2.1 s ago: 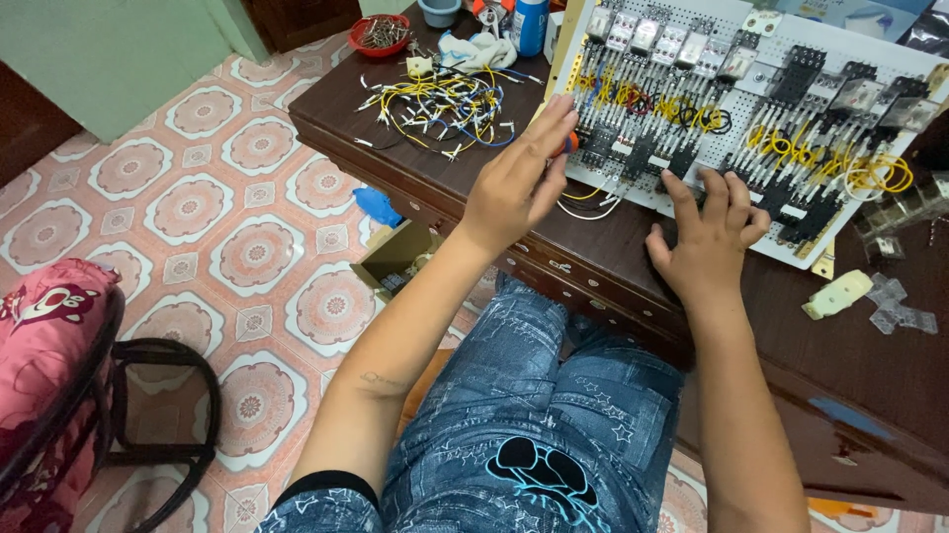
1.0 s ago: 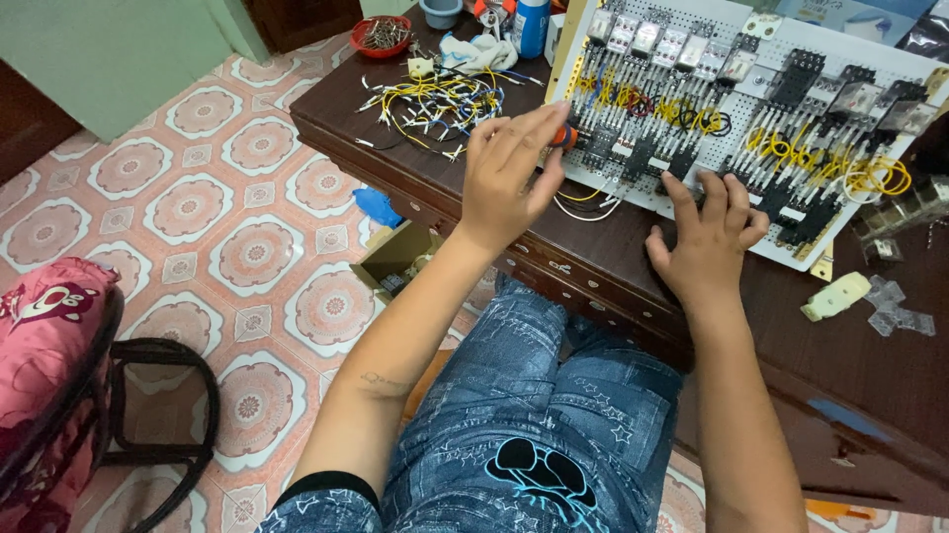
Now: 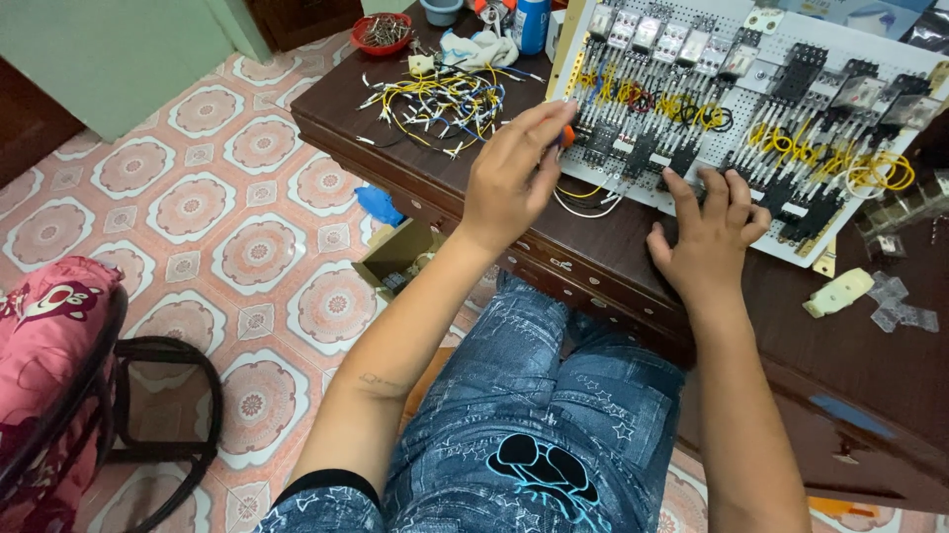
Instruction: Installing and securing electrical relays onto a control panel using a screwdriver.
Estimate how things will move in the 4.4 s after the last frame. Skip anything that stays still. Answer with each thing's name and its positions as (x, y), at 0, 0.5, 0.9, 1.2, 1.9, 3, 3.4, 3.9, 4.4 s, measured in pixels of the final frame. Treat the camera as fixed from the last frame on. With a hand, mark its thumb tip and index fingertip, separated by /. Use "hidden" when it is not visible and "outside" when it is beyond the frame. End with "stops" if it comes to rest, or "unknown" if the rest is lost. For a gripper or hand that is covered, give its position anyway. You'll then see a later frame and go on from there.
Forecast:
orange and blue screwdriver: (565, 136) (565, 139) (564, 138) (569, 143) (578, 151) (629, 134) (610, 127) (604, 126) (612, 149)
left hand: (558, 143)/(575, 108) (565, 143)/(575, 114) (557, 148)/(576, 106) (572, 145)/(590, 109) (524, 127)/(518, 90) (533, 141)/(533, 108) (536, 142)/(533, 108) (539, 145)/(535, 111) (546, 156)/(530, 112)
right hand: (662, 225)/(667, 176) (661, 225)/(666, 176) (658, 216)/(661, 176) (584, 168)/(597, 112) (574, 147)/(567, 133) (602, 138)/(609, 124) (593, 135)/(588, 118) (584, 133)/(588, 120) (575, 136)/(606, 135)

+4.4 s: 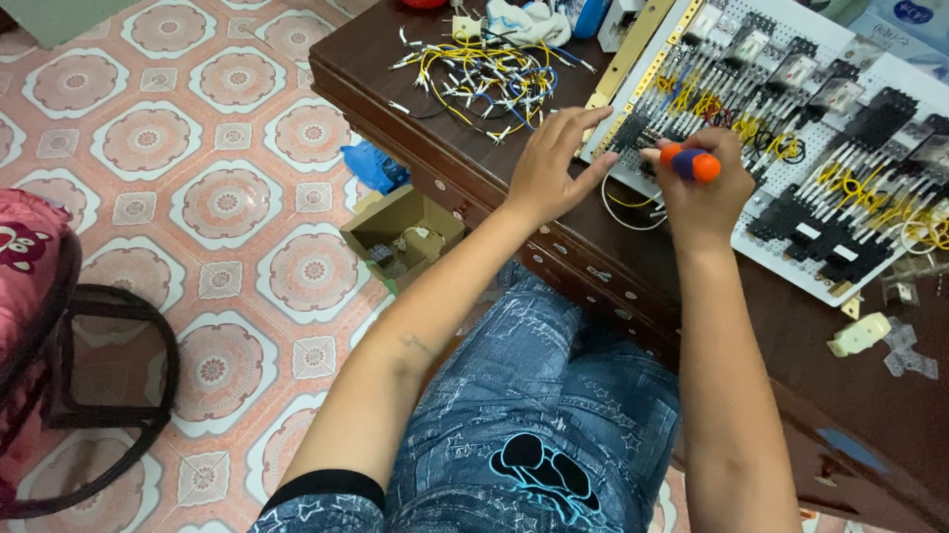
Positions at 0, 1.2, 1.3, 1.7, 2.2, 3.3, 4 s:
orange and blue screwdriver: (685, 161) (691, 151) (696, 153) (695, 138) (681, 137) (672, 148) (667, 181)
left hand: (618, 160)/(609, 108) (693, 158)/(721, 138) (687, 158)/(720, 145) (698, 152)/(708, 143) (677, 151)/(726, 125) (672, 158)/(732, 131) (679, 187)/(689, 152)
right hand: (645, 141)/(683, 146) (685, 144)/(689, 149) (682, 143)/(683, 135) (671, 141)/(678, 142) (671, 145)/(677, 132) (657, 159)/(682, 128) (653, 221)/(680, 181)

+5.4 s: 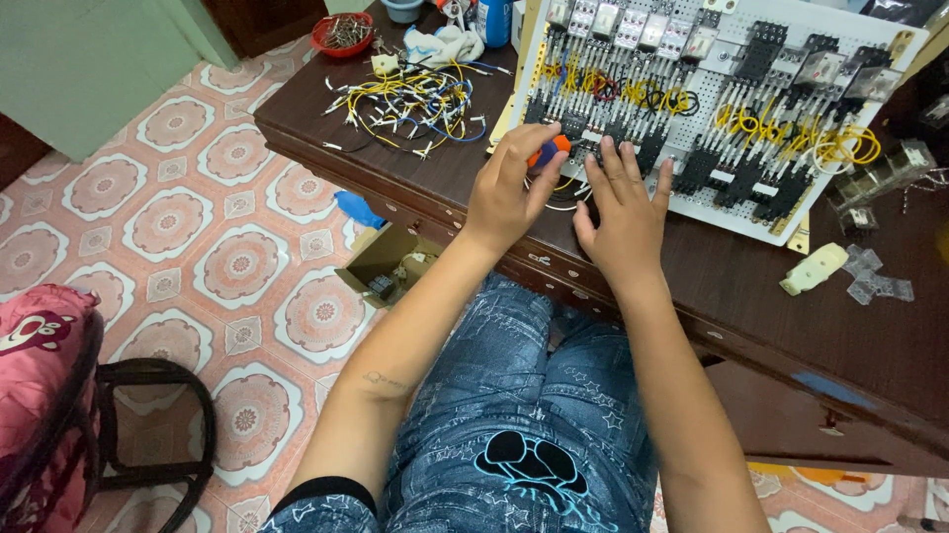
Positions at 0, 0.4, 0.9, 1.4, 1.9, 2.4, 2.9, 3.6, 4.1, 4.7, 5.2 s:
orange and blue screwdriver: (547, 151) (549, 154) (553, 156) (558, 155) (565, 150) (563, 151) (570, 146) (570, 153) (562, 153) stops
left hand: (563, 155)/(555, 130) (566, 158)/(559, 131) (569, 158)/(550, 125) (569, 157)/(572, 125) (568, 162)/(581, 122) (570, 159)/(567, 119) (571, 166)/(568, 121) (571, 167)/(569, 133) (564, 168)/(561, 133) (557, 170)/(559, 140) (565, 174)/(556, 130)

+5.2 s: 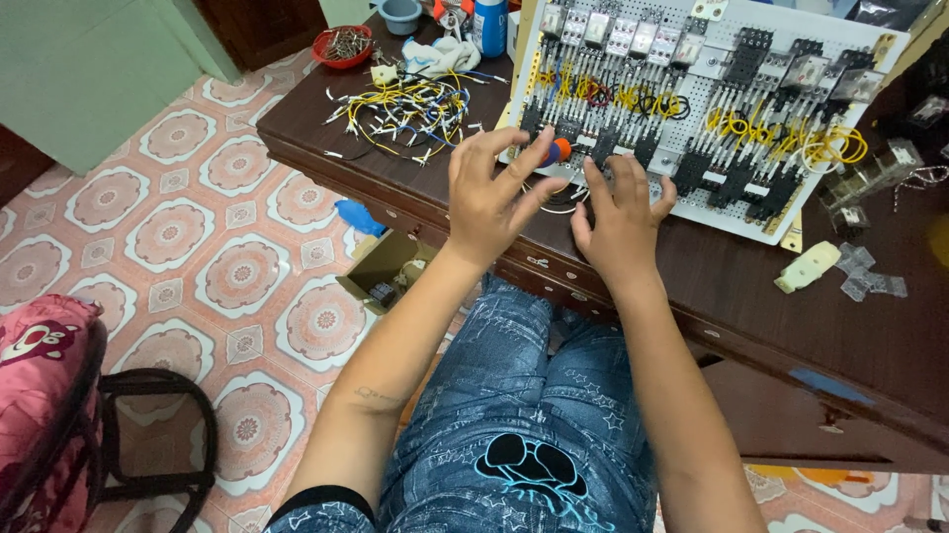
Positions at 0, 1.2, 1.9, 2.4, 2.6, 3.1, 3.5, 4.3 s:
orange and blue screwdriver: (553, 151) (540, 172) (546, 169) (549, 164) (557, 165) (559, 170) (557, 159) (559, 157)
left hand: (560, 176)/(550, 134) (547, 184)/(536, 160) (554, 182)/(543, 157) (559, 176)/(546, 153) (573, 175)/(560, 151) (568, 184)/(562, 165) (556, 166)/(569, 152) (567, 165)/(566, 152)

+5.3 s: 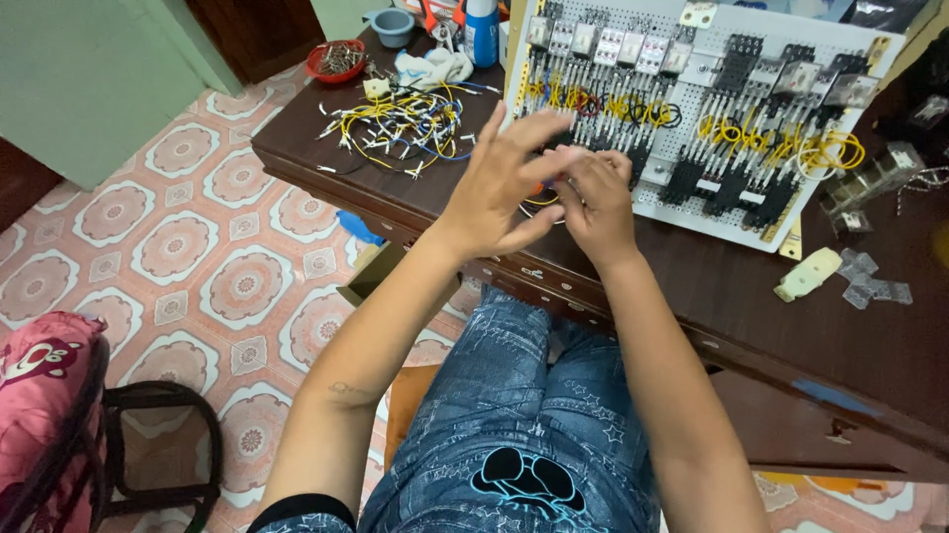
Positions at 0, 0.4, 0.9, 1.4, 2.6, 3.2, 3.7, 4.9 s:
orange and blue screwdriver: (543, 185) (545, 172) (559, 189) (593, 169) (576, 164) (573, 166) (582, 177) (561, 169)
left hand: (560, 209)/(579, 151) (476, 138)/(476, 115) (494, 143)/(504, 135) (493, 142)/(503, 136) (499, 150)/(511, 143) stops
right hand: (553, 179)/(547, 161) (554, 177)/(555, 163) (546, 183)/(544, 161) (566, 168)/(608, 123) (583, 178)/(571, 154) (574, 176)/(564, 153) (559, 189)/(587, 164) (548, 183)/(550, 151)

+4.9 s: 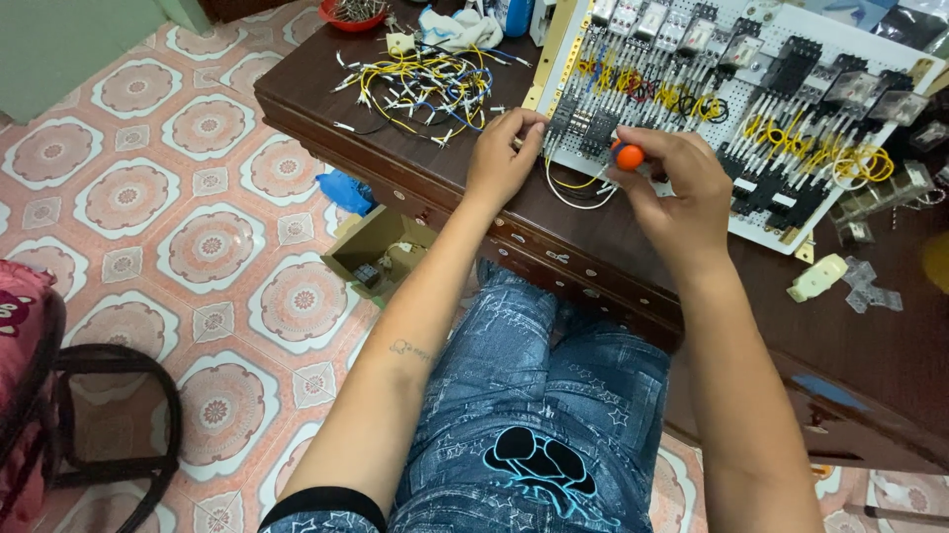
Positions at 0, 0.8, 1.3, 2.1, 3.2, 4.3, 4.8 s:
orange and blue screwdriver: (624, 152) (696, 148) (669, 148) (644, 142) (668, 135) (659, 148) (657, 140)
left hand: (540, 126)/(545, 123) (537, 126)/(543, 125) (539, 127)/(544, 124) (537, 127)/(544, 125) (597, 175)/(628, 148) (578, 170)/(595, 145) (574, 169)/(585, 151)
right hand: (606, 166)/(619, 132) (690, 161)/(747, 124) (665, 162)/(708, 123) (637, 152)/(666, 118) (665, 147)/(659, 122) (636, 154)/(675, 133) (644, 150)/(676, 117)

